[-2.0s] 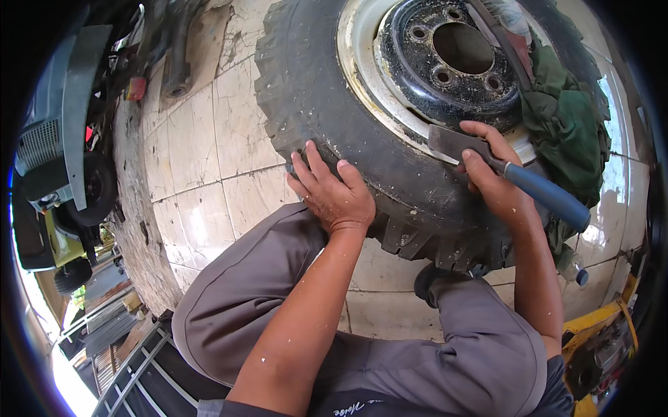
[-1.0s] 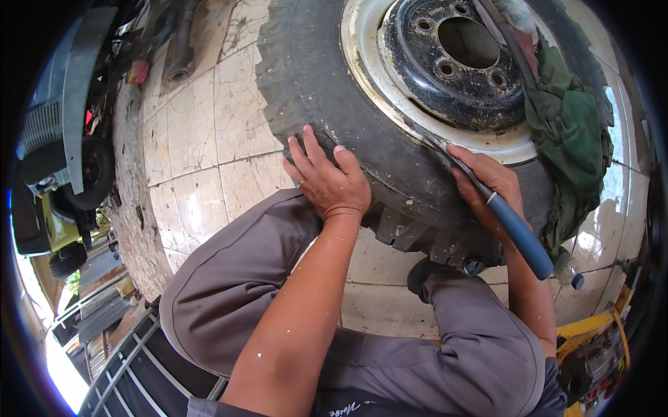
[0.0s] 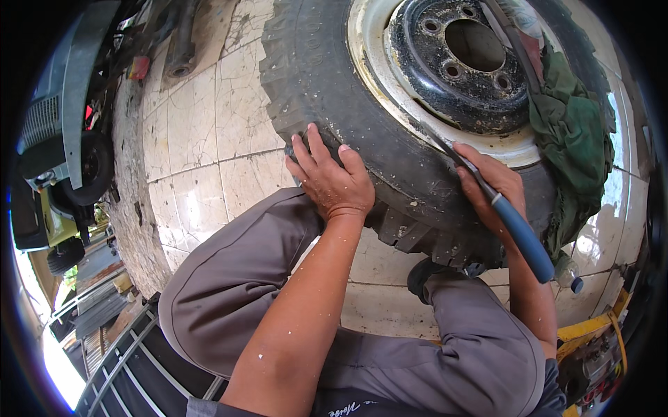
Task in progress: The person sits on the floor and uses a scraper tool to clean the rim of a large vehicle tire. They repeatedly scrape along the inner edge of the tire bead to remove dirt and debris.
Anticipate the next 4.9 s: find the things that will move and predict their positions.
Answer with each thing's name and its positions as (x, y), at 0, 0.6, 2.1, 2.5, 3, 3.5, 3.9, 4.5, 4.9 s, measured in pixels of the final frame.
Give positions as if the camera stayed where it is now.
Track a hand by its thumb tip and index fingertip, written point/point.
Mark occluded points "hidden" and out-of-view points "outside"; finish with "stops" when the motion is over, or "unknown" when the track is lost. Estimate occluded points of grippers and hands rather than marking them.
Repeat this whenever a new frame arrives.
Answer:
blue-handled metal scraper: (492, 194) (499, 201) (503, 193) (505, 195) (502, 192) (504, 197) stops

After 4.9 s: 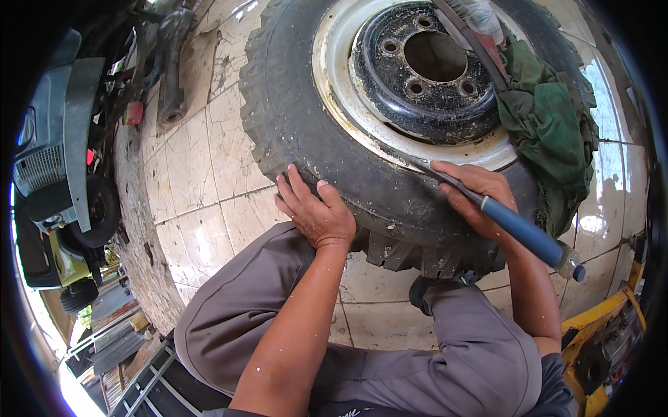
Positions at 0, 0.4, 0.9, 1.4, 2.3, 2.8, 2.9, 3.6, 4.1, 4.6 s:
blue-handled metal scraper: (482, 201) (483, 202) (483, 202) (483, 200) (483, 210) (490, 213) (484, 208) (514, 178) (508, 176) (482, 185)
right hand: (445, 191)/(436, 163) (447, 190)/(436, 163) (446, 193)/(435, 167) (447, 192)/(436, 166) (453, 194)/(441, 166) (455, 192)/(448, 163) (452, 193)/(443, 165) (478, 160)/(467, 147) (468, 158)/(460, 150) (445, 161)/(437, 146)

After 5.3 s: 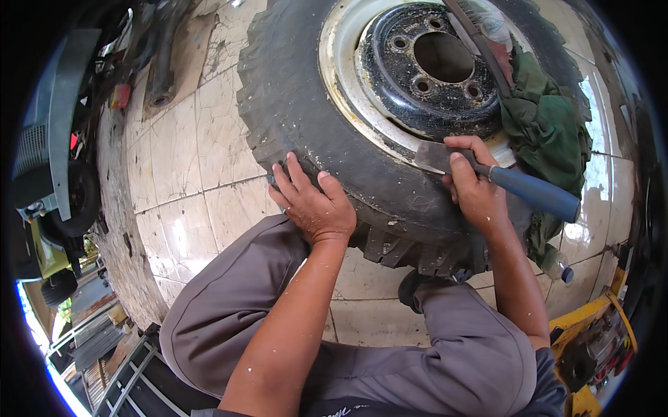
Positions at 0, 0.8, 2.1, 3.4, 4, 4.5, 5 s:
blue-handled metal scraper: (495, 174) (554, 214) (583, 252) (424, 186) (430, 207) (485, 197) (474, 210)
left hand: (324, 175)/(287, 156) (328, 169)/(291, 153) (327, 190)/(327, 154) (370, 135)/(370, 124) (368, 156)/(370, 135) (288, 119)/(256, 107) unknown
right hand: (453, 156)/(446, 142) (524, 186)/(525, 156) (562, 242)/(555, 198) (423, 167)/(432, 133) (422, 181)/(432, 149) (456, 165)/(454, 151) (430, 181)/(434, 162)

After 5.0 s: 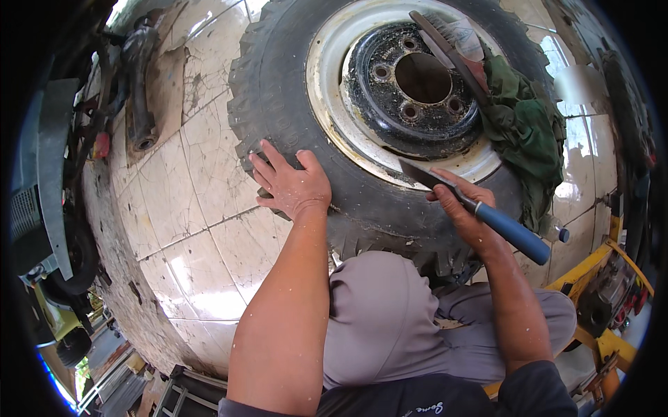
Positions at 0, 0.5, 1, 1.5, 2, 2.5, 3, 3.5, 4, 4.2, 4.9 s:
blue-handled metal scraper: (474, 206) (465, 207) (470, 209) (472, 209) (476, 192) (480, 178) (478, 181) (476, 179) (478, 185) stops

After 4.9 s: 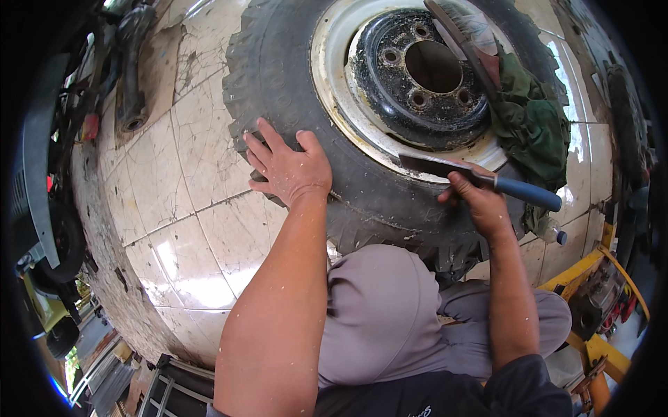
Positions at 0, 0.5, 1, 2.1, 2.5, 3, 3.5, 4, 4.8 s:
blue-handled metal scraper: (484, 180) (479, 185) (480, 190) (477, 190) (469, 191) (469, 198) (470, 202) (495, 174) (480, 182)
right hand: (449, 173)/(443, 164) (439, 180)/(434, 167) (436, 184)/(431, 168) (432, 180)/(422, 160) (430, 181)/(420, 162) (431, 187)/(421, 168) (431, 185)/(423, 165) (459, 165)/(455, 153) (445, 169)/(441, 153)

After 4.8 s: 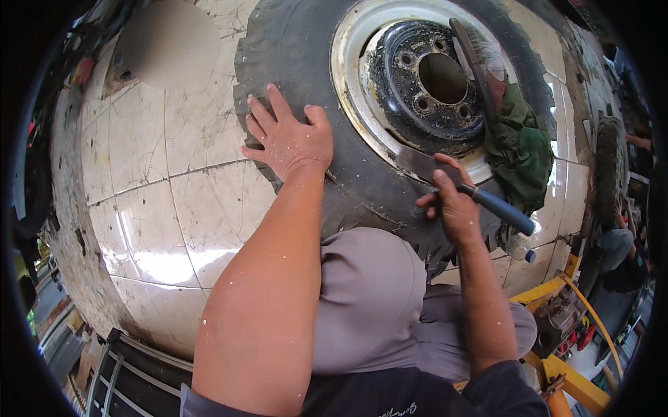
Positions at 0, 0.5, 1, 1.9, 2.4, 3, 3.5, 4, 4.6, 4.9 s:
blue-handled metal scraper: (469, 190) (471, 193) (464, 193) (435, 161) (448, 177) (456, 182) (446, 203) (439, 199) (439, 200) (431, 197)
right hand: (438, 171)/(436, 157) (440, 174)/(438, 159) (436, 173)/(437, 159) (406, 150)/(406, 134) (416, 156)/(413, 138) (419, 165)/(416, 147) (414, 176)/(414, 155) (410, 178)/(408, 157) (407, 171)/(406, 151) (402, 176)/(400, 154)

